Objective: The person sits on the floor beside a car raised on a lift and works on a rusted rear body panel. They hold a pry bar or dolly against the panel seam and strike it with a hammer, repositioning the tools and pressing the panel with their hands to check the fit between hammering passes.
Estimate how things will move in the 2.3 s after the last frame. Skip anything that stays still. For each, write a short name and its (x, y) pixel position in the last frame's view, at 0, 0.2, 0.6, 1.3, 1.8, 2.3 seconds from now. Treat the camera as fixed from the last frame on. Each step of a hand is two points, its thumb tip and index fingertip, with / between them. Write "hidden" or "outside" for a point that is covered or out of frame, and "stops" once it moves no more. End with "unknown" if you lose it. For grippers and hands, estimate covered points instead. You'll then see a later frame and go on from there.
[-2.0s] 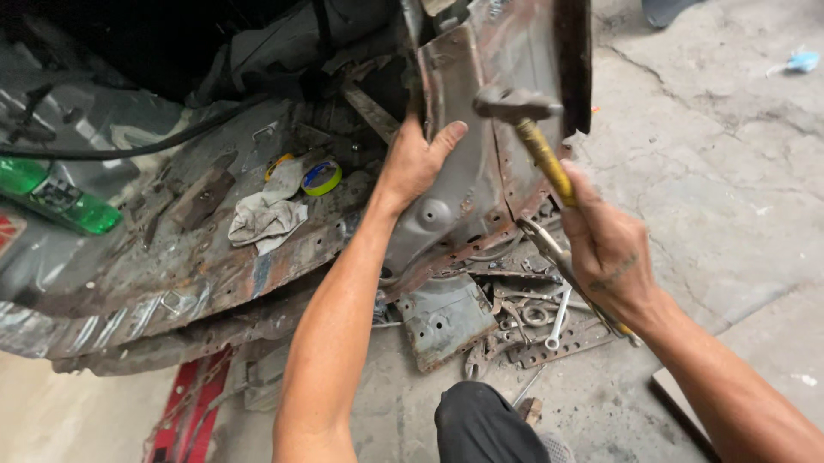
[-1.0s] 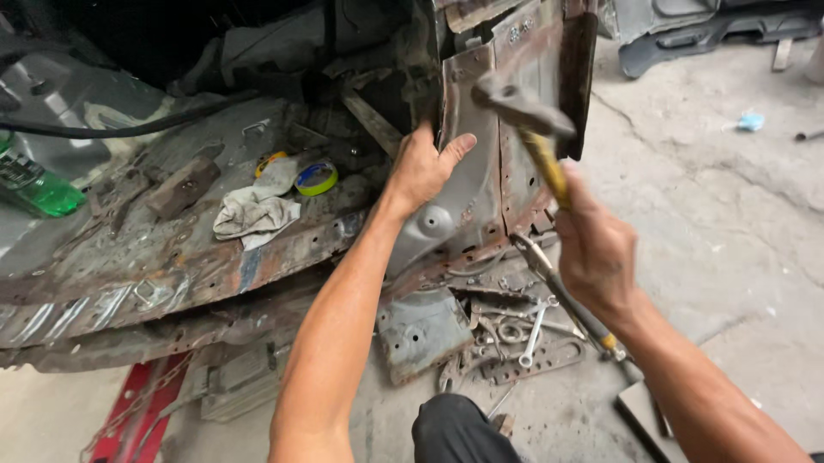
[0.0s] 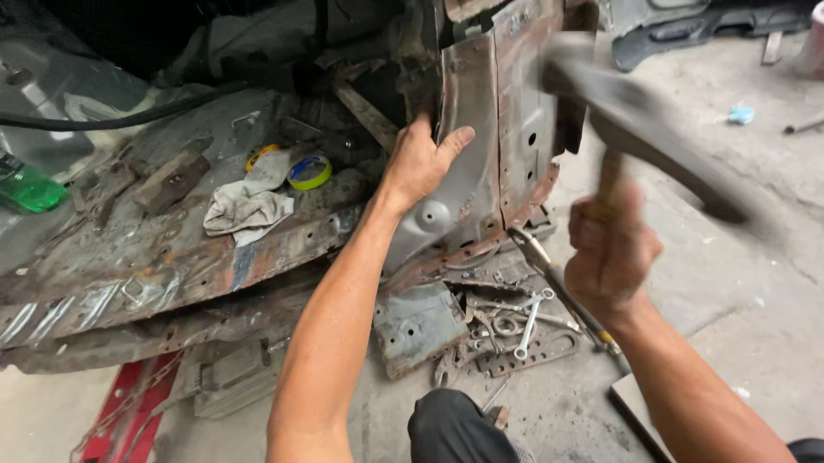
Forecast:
yellow-handled body hammer: (614, 165) (512, 132) (513, 141) (686, 173) (693, 176) (707, 171)
left hand: (471, 130)/(445, 99) (471, 130)/(447, 107) (459, 145)/(435, 103) stops
right hand: (593, 210)/(619, 162) (532, 182)/(532, 136) (537, 191)/(542, 142) (624, 222)/(667, 174) (612, 212)/(616, 189) (617, 208)/(661, 161)

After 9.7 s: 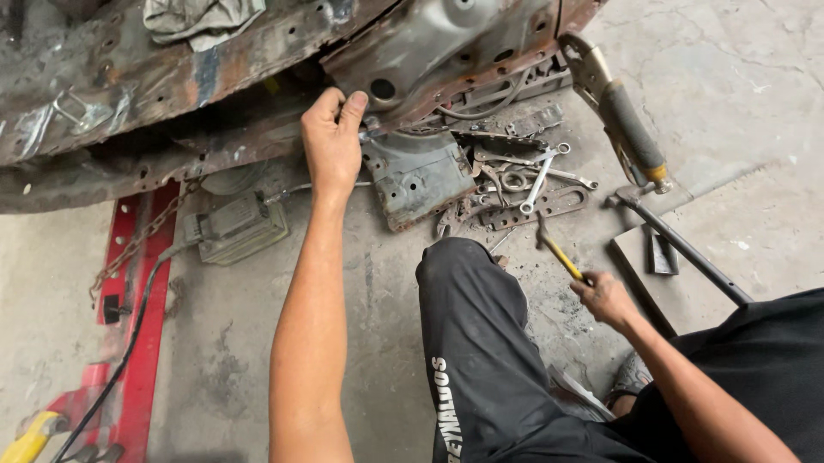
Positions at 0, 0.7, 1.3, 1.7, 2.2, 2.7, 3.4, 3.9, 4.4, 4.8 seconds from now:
yellow-handled body hammer: (564, 260) (574, 295) (572, 296) (572, 298) (572, 302) stops
left hand: (362, 90)/(341, 122) (360, 91)/(343, 121) (363, 100)/(354, 111) (373, 108)/(362, 109) (358, 111)/(360, 97) (365, 103)/(358, 102) (363, 93)/(351, 112) (358, 96)/(347, 118) (359, 114)/(347, 124) (353, 112)/(342, 126)
right hand: (565, 278)/(574, 277) (573, 315)/(568, 297) (569, 327)/(564, 292) (570, 332)/(560, 297) (573, 339)/(558, 316) (569, 342)/(554, 316) (564, 343)/(552, 317) stops

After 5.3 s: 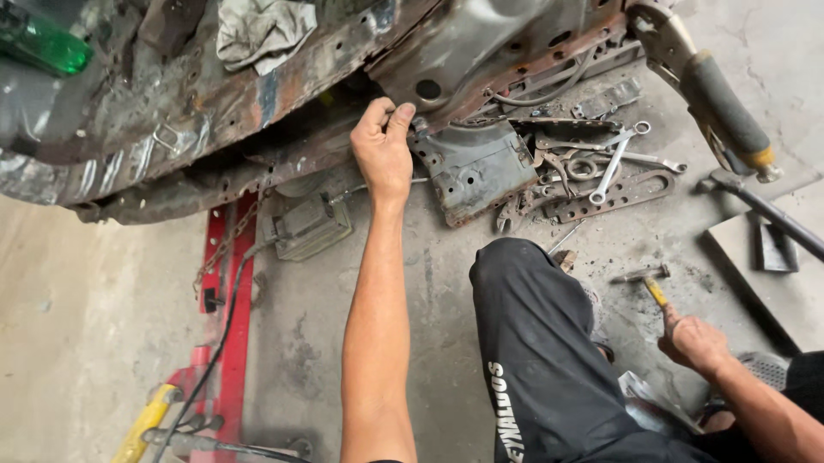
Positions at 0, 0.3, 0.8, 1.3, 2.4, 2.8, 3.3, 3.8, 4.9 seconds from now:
yellow-handled body hammer: (658, 296) (639, 277) (563, 221) (581, 198) (598, 197) (559, 162) (573, 140) (586, 136) (553, 122)
left hand: (409, 104)/(399, 119) (411, 102)/(399, 114) (413, 102)/(397, 113) (414, 103)/(397, 117) (409, 95)/(397, 109) (410, 92)/(397, 101) stops
right hand: (657, 326)/(661, 295) (637, 303)/(644, 290) (570, 227)/(582, 218) (563, 190)/(575, 190) (568, 184)/(577, 178) (558, 175)/(572, 177) (577, 161)/(591, 160) (589, 171)/(599, 159) (589, 169)/(583, 130)

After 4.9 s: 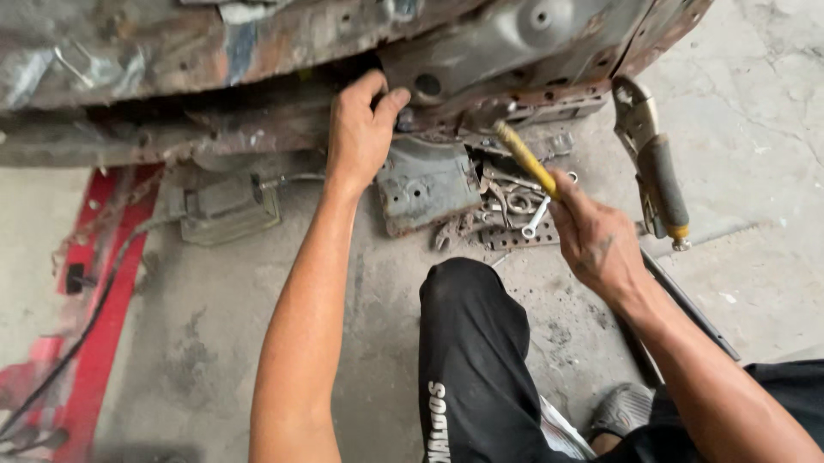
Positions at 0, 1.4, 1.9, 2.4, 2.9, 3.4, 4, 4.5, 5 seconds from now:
yellow-handled body hammer: (529, 161) (738, 105) outside outside outside outside stops
right hand: (553, 210)/(553, 174) (707, 190)/(717, 139) (758, 68)/(779, 7) (774, 65)/(793, 1) (740, 63)/(757, 6) (737, 64)/(754, 6) (738, 60)/outside stops

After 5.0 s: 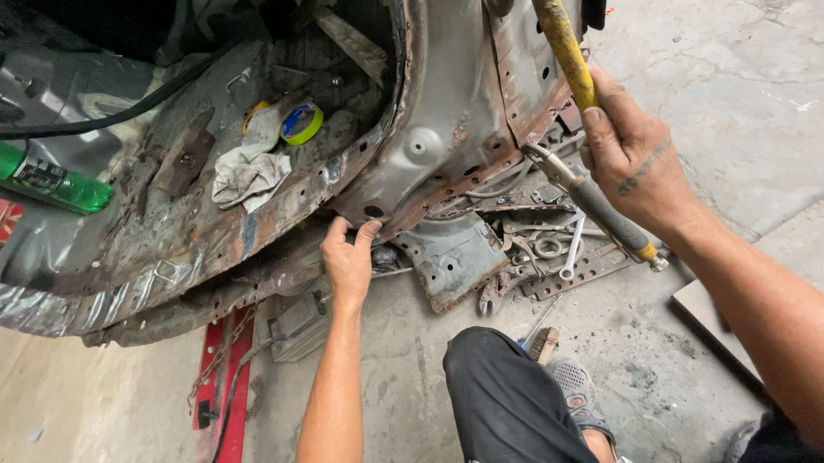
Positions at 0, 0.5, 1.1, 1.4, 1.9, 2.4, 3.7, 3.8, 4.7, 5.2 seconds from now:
yellow-handled body hammer: (570, 59) (567, 51) (580, 10) (587, 16) (584, 24) (582, 18) (582, 22) (581, 22) (578, 23) (585, 22)
right hand: (588, 113)/(582, 63) (589, 112)/(584, 64) (613, 60)/(598, 10) (612, 57)/(603, 9) (606, 68)/(595, 12) (602, 62)/(591, 14) (599, 67)/(591, 15) (597, 68)/(591, 16) (595, 77)/(593, 25) (603, 81)/(597, 30)

